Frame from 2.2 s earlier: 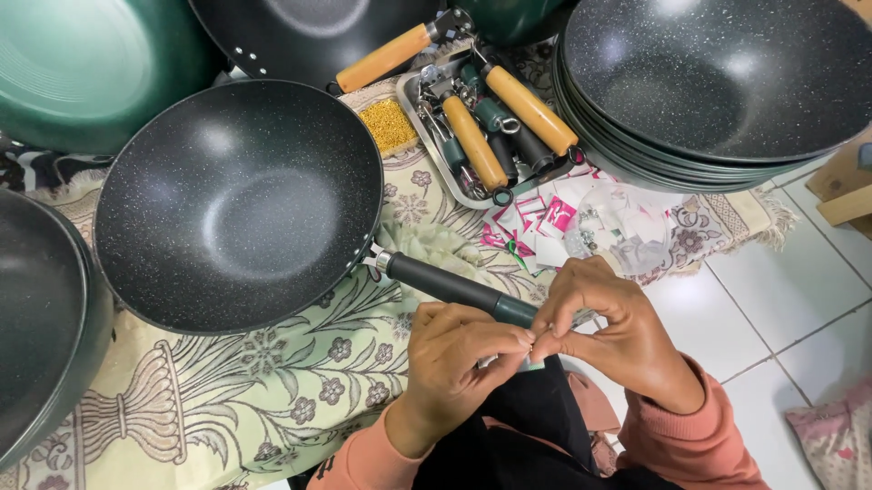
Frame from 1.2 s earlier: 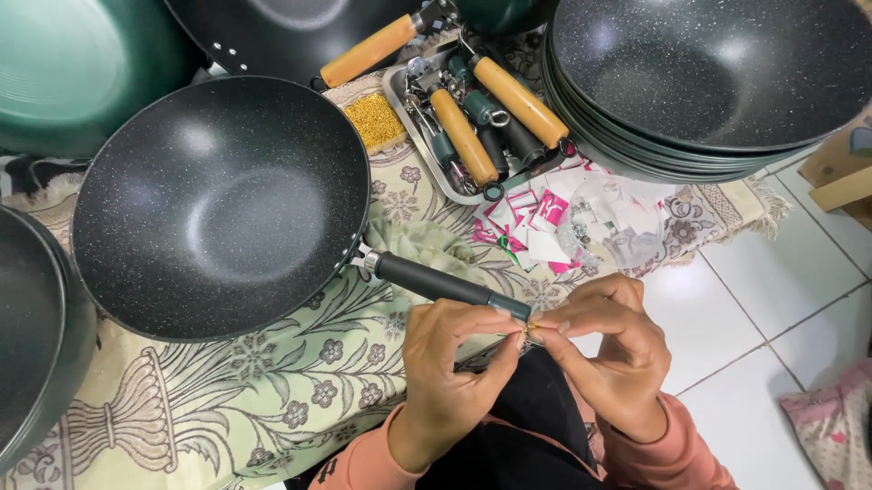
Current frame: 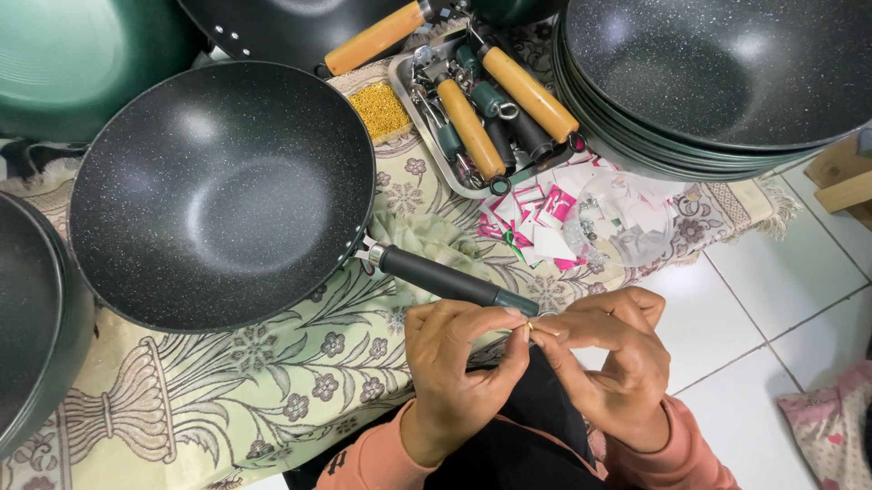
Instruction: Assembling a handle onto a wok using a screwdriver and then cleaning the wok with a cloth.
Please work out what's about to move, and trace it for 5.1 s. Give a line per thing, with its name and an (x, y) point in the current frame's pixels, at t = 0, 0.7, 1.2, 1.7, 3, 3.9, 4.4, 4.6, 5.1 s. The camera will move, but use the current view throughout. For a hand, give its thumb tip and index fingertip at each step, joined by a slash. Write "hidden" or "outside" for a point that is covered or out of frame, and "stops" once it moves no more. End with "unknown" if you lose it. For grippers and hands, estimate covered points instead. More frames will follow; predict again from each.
left hand: (520, 324)/(513, 311) (526, 326)/(515, 315) (525, 327)/(511, 312) (515, 317)/(507, 307) (519, 329)/(499, 311) (527, 335)/(506, 311) (526, 324)/(508, 322) (528, 326)/(506, 323) (475, 326)/(463, 320)
right hand: (536, 336)/(560, 335) (536, 340)/(564, 333) (536, 338)/(565, 327) (532, 326)/(554, 322) (530, 333)/(535, 324) (536, 333)/(538, 325) (540, 332)/(538, 325) (539, 330)/(539, 324) (561, 314)/(535, 301)

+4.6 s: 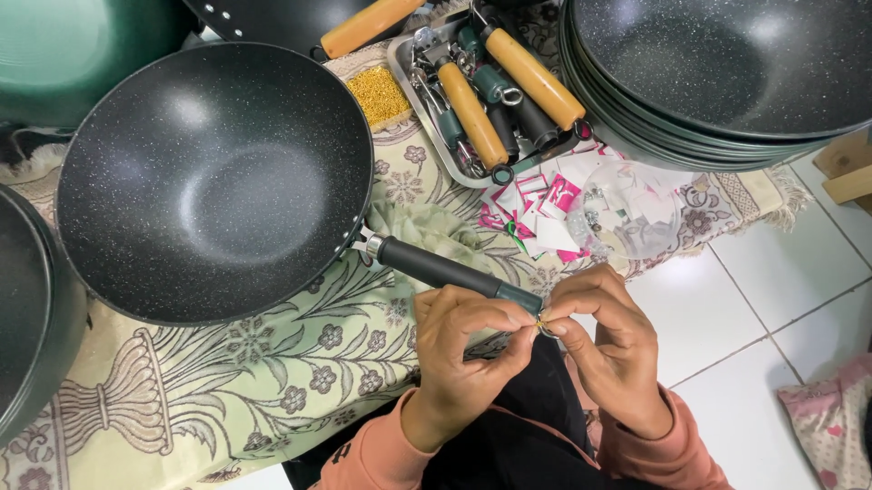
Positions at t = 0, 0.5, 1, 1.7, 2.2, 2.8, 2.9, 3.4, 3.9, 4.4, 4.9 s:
black speckled wok with black and green handle: (218, 184) (218, 184) (212, 187) (217, 227) (243, 260) (268, 275) (271, 271) (332, 270) (339, 266) (331, 275) (323, 272)
pale green cloth: (422, 233) (422, 233) (422, 233) (422, 233) (408, 283) (428, 287) (433, 282) (472, 261) (513, 239) (341, 160) (253, 239)
red-striped screwdriver: hidden hidden (373, 252) (373, 252) (399, 233) (432, 209) (442, 206) hidden hidden hidden hidden
left hand: (534, 322)/(513, 319) (479, 320)/(467, 315) (431, 340)/(398, 322) outside/(168, 487) outside outside outside outside/(76, 475) (179, 392)/(135, 342) (198, 366)/(168, 313) (209, 367)/(171, 310)
right hand: (545, 325)/(545, 320) (568, 310)/(541, 296) (504, 400)/(487, 401) (417, 358)/(407, 328) (390, 307)/(387, 290) (437, 247)/(434, 225) (449, 244)/(445, 222) (459, 278)/(466, 230) (527, 261)/(529, 227) (373, 159)/(333, 124) (273, 302)/(216, 248)

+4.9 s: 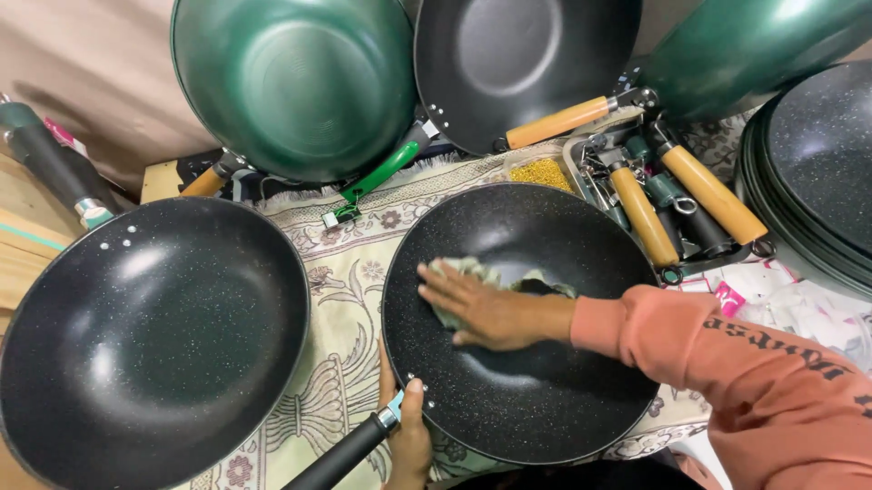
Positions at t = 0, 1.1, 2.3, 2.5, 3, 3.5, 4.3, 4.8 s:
pale green cloth: (470, 286) (471, 289) (467, 403) (425, 333) (487, 239) (551, 328) (529, 354) (567, 458)
left hand: (420, 389)/(391, 332) (418, 388)/(386, 337) (406, 388)/(380, 338) (408, 386)/(386, 340) (406, 385)/(375, 335) (395, 389)/(368, 337) (395, 391)/(368, 338) (393, 378)/(375, 324)
right hand: (456, 341)/(420, 287) (475, 329)/(437, 285) (475, 429)/(419, 381) (453, 328)/(382, 324) (503, 223)/(453, 200) (564, 319)/(523, 282) (521, 370)/(502, 316) (577, 483)/(548, 456)

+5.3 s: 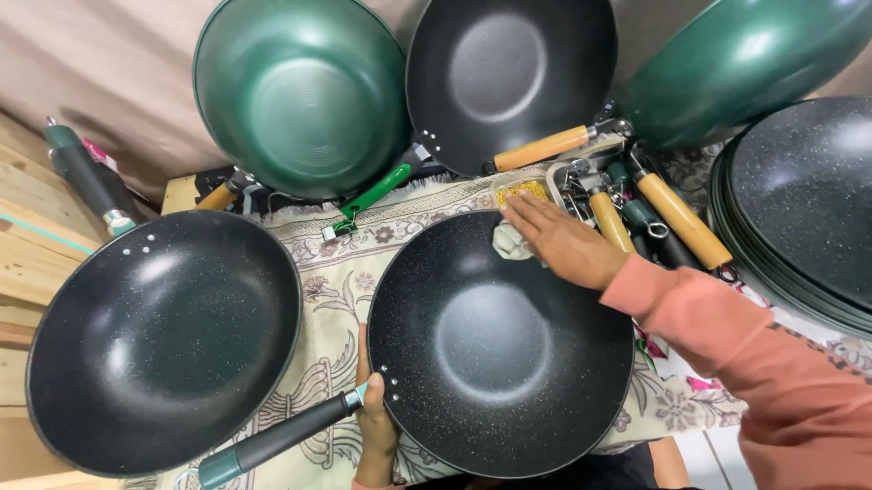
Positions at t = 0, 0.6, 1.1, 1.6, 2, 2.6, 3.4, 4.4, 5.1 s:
black speckled wok with black and green handle: (500, 343) (503, 347) (527, 351) (517, 350) (534, 357) (540, 360) (536, 357) (529, 368) (530, 350)
pale green cloth: (514, 241) (413, 274) (524, 248) (531, 260) (472, 445) (419, 334) (462, 291) (386, 396) (286, 454)
small paper tag with gold chain: hidden hidden (267, 445) (269, 428) (268, 434) (257, 437) (256, 442) (236, 450) (245, 444)
left hand: (380, 379)/(367, 328) (382, 378)/(369, 324) (405, 373)/(393, 316) (394, 359)/(389, 317) (395, 359)/(381, 325) (390, 366)/(370, 331) (390, 367)/(372, 330) (252, 452)/(268, 404) (276, 431)/(288, 410)
right hand: (531, 244)/(506, 207) (421, 264)/(393, 252) (537, 243)/(515, 212) (554, 264)/(516, 240) (508, 463)/(460, 423) (425, 351)/(384, 331) (443, 337)/(436, 273) (417, 391)/(383, 377) (298, 436)/(261, 442)

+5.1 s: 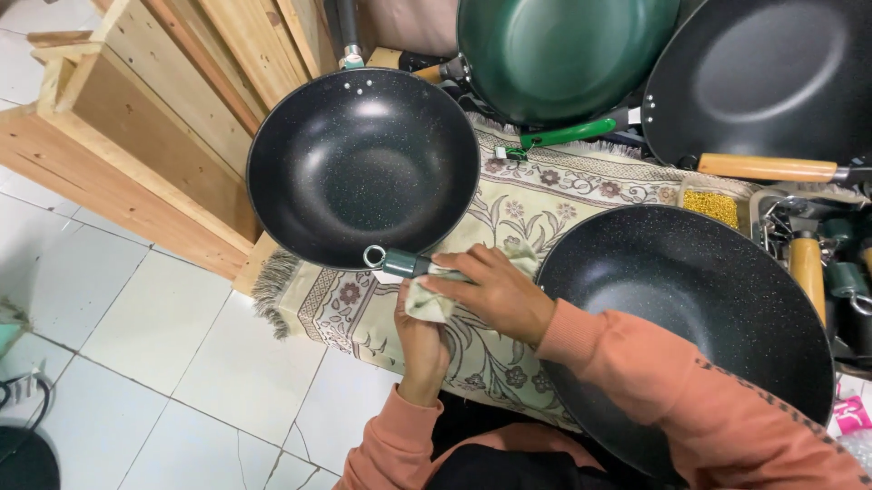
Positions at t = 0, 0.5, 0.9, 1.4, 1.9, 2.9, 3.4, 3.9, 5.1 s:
black speckled wok with black and green handle: (681, 343) (682, 351) (672, 352) (657, 345) (672, 303) (666, 306) (662, 309) (656, 310) (742, 464)
pale green cloth: (433, 298) (429, 283) (554, 265) (656, 219) (702, 317) (572, 340) (710, 216) (606, 386) (608, 299)
small paper tag with gold chain: (387, 278) (391, 272) (387, 279) (395, 289) (404, 303) hidden hidden hidden hidden
left hand: (414, 282)/(426, 272) (421, 277)/(431, 263) (500, 303)/(492, 267) (548, 342)/(544, 268) (563, 317)/(551, 245) (550, 322)/(536, 254) (546, 334)/(535, 254) (538, 329)/(522, 264) (545, 367)/(552, 330)
right hand: (448, 290)/(420, 278) (445, 277)/(416, 251) (570, 269)/(544, 234) (685, 233)/(674, 185) (689, 328)/(714, 272) (565, 366)/(550, 317) (736, 220)/(715, 181) (603, 424)/(607, 365) (680, 326)/(646, 294)

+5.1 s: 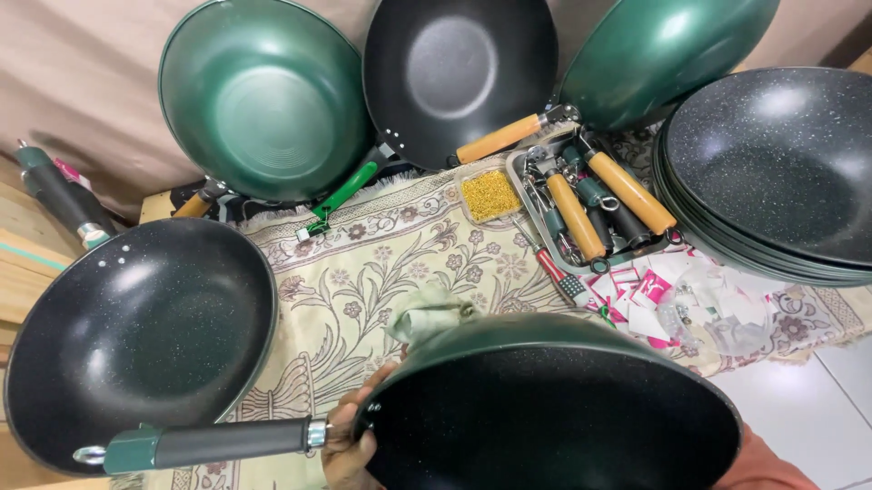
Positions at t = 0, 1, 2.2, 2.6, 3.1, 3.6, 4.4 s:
black speckled wok with black and green handle: (545, 408) (440, 250) (465, 327) (468, 315) (471, 315) (468, 315) (453, 318)
pale green cloth: (429, 320) (478, 436) (470, 173) (385, 338) (404, 386) (496, 258) (541, 234)
left hand: (372, 438)/(350, 407) (334, 384)/(261, 362) (377, 381)/(337, 333) (375, 379)/(337, 325) (374, 394)/(340, 329) (380, 403)/(337, 332) (374, 417)/(324, 352)
right hand: (488, 307)/(455, 296) (557, 285)/(539, 264) (472, 207)/(464, 171) (402, 371)/(396, 357) (431, 438)/(403, 405) (507, 295)/(503, 250) (553, 255)/(552, 222)

